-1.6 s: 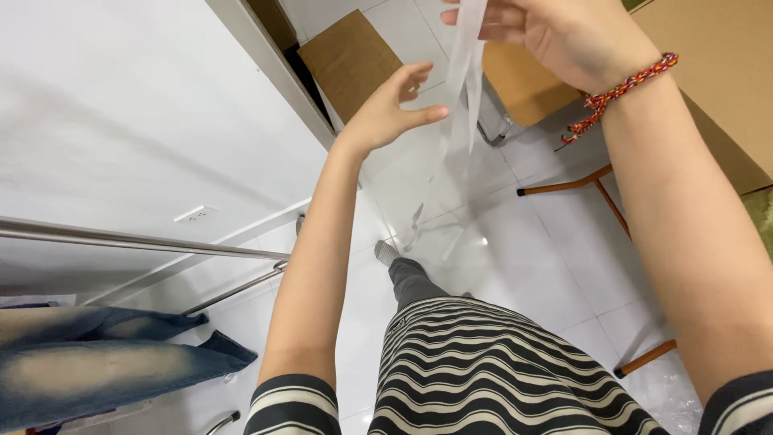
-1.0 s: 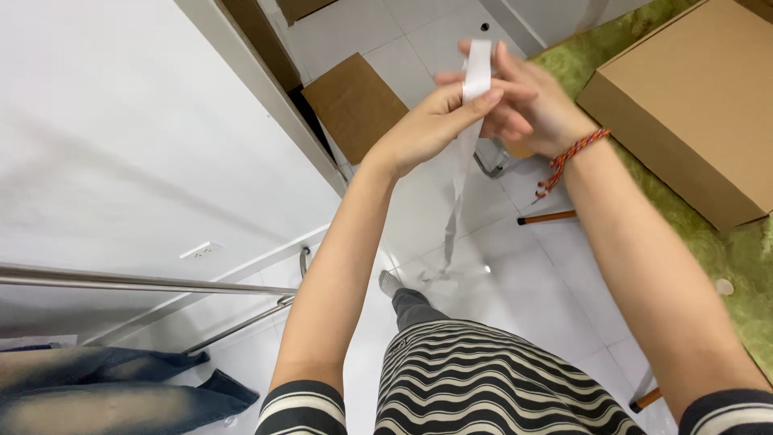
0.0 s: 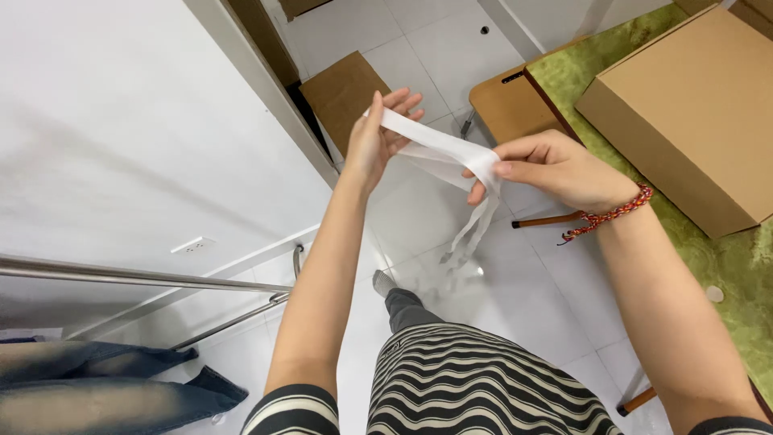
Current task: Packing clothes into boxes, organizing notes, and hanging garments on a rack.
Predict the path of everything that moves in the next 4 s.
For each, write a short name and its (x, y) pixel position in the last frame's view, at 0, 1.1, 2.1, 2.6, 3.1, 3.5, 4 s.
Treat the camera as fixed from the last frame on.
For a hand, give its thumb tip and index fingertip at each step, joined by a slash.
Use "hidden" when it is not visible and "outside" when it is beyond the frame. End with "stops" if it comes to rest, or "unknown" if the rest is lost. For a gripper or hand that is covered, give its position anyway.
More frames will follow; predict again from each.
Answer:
white ribbon strip: (453, 155) (513, 193) (479, 200) (527, 166) (574, 161) (552, 183) (563, 184)
left hand: (374, 90)/(406, 91) (547, 147)/(571, 175) (411, 143)/(443, 139) (493, 189)/(548, 208) (533, 220)/(544, 228) (539, 174)/(547, 182) (610, 135)/(624, 141)
right hand: (494, 169)/(472, 173) (530, 174)/(498, 191) (521, 233)/(500, 213) (582, 115)/(537, 101) (666, 97)/(619, 93) (600, 181)/(579, 185) (567, 222)/(523, 213)

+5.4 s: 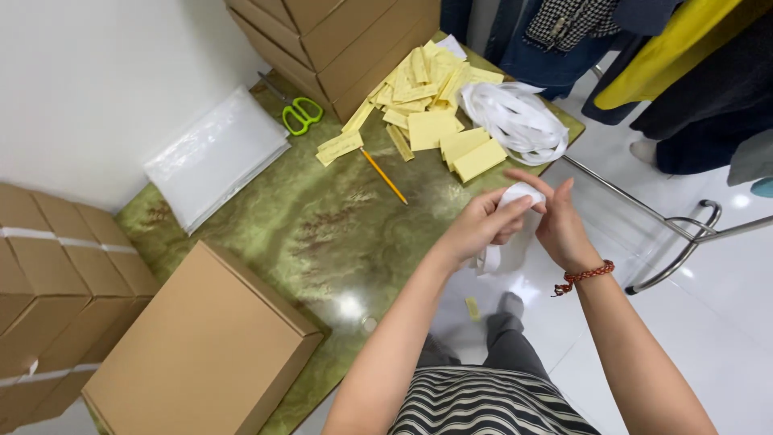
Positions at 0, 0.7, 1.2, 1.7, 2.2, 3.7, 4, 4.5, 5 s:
white ribbon strip: (513, 208) (522, 115) hidden hidden hidden hidden hidden hidden hidden
bundle of white ribbons: (513, 120) (516, 125) (506, 154) (515, 152) (524, 132) stops
cardboard mailer box with hinged lid: (199, 350) (199, 350) (199, 350) (199, 350) (199, 350) (236, 334) (236, 344) (241, 326) (181, 332)
left hand: (527, 199)/(527, 209) (499, 105)/(486, 105) (474, 100)/(464, 92) (429, 154)/(428, 148) (353, 308)/(349, 301) (283, 409)/(301, 406) (268, 429)/(296, 413) (182, 426)/(177, 425) (41, 365)/(48, 357)
right hand: (577, 175)/(508, 169) (531, 130)/(522, 111) (524, 109)/(521, 100) (508, 91)/(503, 78) (403, 212)/(390, 205) (299, 267)/(293, 256) (293, 258)/(293, 261) (328, 261)/(321, 250) (328, 272)/(315, 256)

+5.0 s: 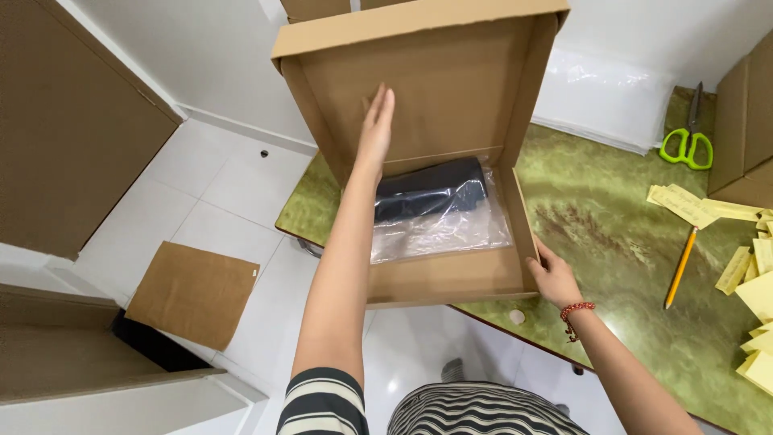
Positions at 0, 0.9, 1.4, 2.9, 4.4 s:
clear plastic zip bag: (437, 220) (422, 211) (428, 191) (470, 274) (462, 280)
rolled black garment: (430, 190) (430, 190) (429, 186) (437, 206) (437, 206)
left hand: (392, 88)/(382, 82) (383, 275)/(367, 226) (373, 217)/(355, 198) (392, 319)/(397, 309) (401, 372)/(411, 393)
right hand: (524, 261)/(530, 239) (491, 241)/(482, 223) (511, 209)/(513, 204) (585, 269)/(578, 241) (435, 367)/(432, 385)

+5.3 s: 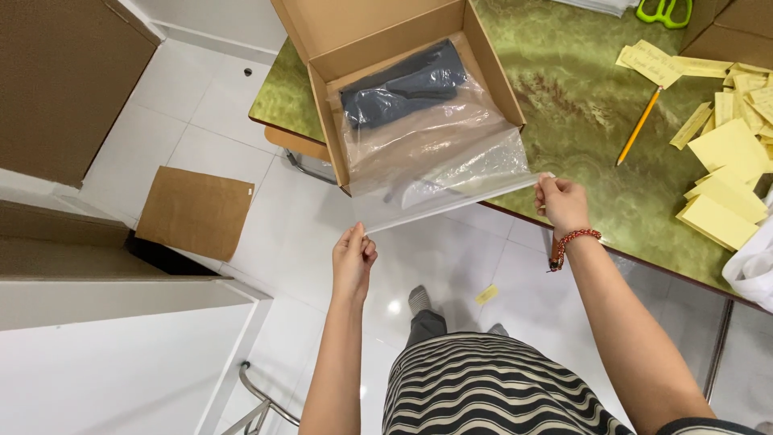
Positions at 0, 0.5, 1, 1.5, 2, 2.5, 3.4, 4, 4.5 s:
clear plastic zip bag: (429, 143) (441, 142) (439, 139) (445, 142) (441, 134) (427, 114) (430, 158) (446, 163) (452, 115)
rolled black garment: (402, 85) (402, 85) (402, 85) (402, 85) (402, 85) (402, 85) (402, 85) (386, 86) (372, 42)
left hand: (359, 222)/(360, 237) (379, 216)/(368, 220) (469, 213)/(456, 188) (448, 228)/(434, 192) (428, 185)/(420, 186) (386, 86)/(381, 94) (321, 116)/(323, 129) (306, 139)/(311, 138) (296, 104)/(311, 108)
right hand: (542, 176)/(536, 188) (565, 161)/(557, 178) (565, 163)/(558, 180) (576, 159)/(569, 175) (470, 213)/(482, 183) (454, 203)/(469, 194) (407, 91)/(417, 119) (388, 84)/(400, 108) (391, 53)/(383, 67)

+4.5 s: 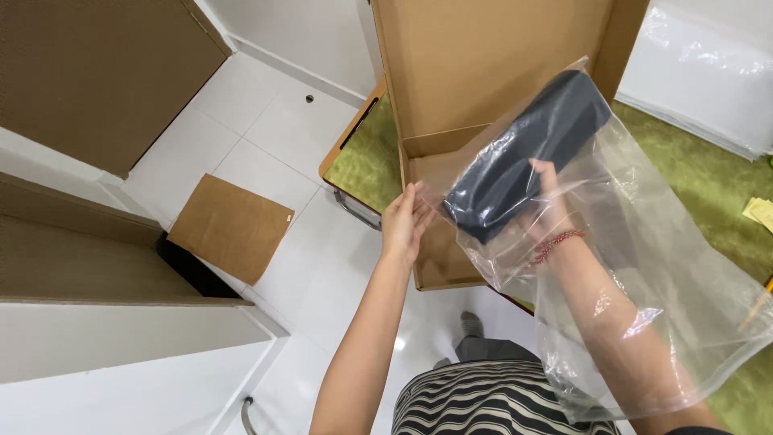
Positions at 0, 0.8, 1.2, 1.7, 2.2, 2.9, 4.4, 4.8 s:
clear plastic zip bag: (592, 248) (560, 228) (576, 249) (565, 245) (497, 203) (510, 199) (488, 224) (488, 224)
rolled black garment: (528, 155) (548, 208) (535, 237) (534, 233) (592, 199) (635, 194) (707, 358) outside
left hand: (411, 184)/(419, 184) (351, 203)/(360, 202) (405, 127)/(408, 107) (413, 125)/(412, 122) (329, 142)/(334, 147) (368, 176)/(372, 181) (669, 372)/(642, 318) outside/(716, 414)
right hand: (533, 159)/(514, 166) (553, 228)/(547, 209) (552, 246)/(539, 209) (555, 247)/(530, 228) (628, 271)/(608, 191) (643, 196)/(635, 187) (670, 354)/(756, 329) outside

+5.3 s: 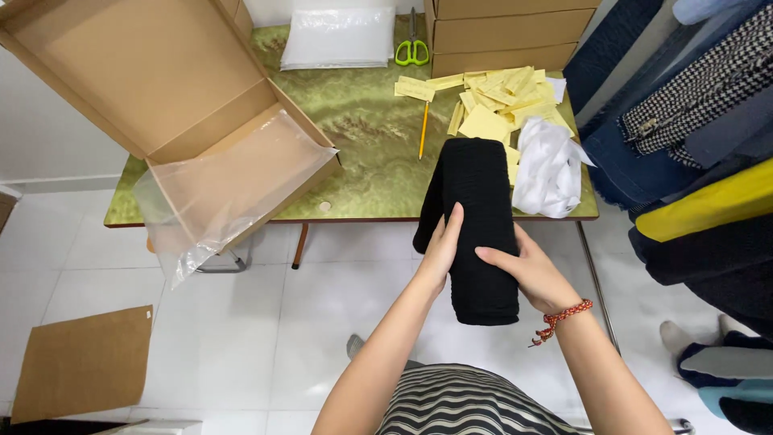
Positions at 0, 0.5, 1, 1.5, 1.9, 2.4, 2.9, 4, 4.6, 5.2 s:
rolled black garment: (476, 230) (467, 247) (454, 243) (455, 253) (468, 240) (452, 251) (443, 249) (463, 255) (480, 285) (583, 246)
left hand: (466, 194)/(455, 206) (461, 211)/(439, 218) (484, 218)/(433, 219) (441, 215)/(432, 213) (498, 247)/(450, 221) (434, 221)/(430, 216) (433, 220)/(420, 219) (480, 227)/(466, 229) (453, 229)/(469, 229) (562, 251)/(551, 209)
right hand: (477, 253)/(489, 221) (490, 247)/(498, 224) (476, 277)/(482, 233) (453, 271)/(462, 242) (471, 254)/(489, 223) (449, 282)/(469, 241) (454, 268)/(473, 231) (461, 268)/(474, 229) (471, 271)/(480, 248) (642, 224)/(653, 202)

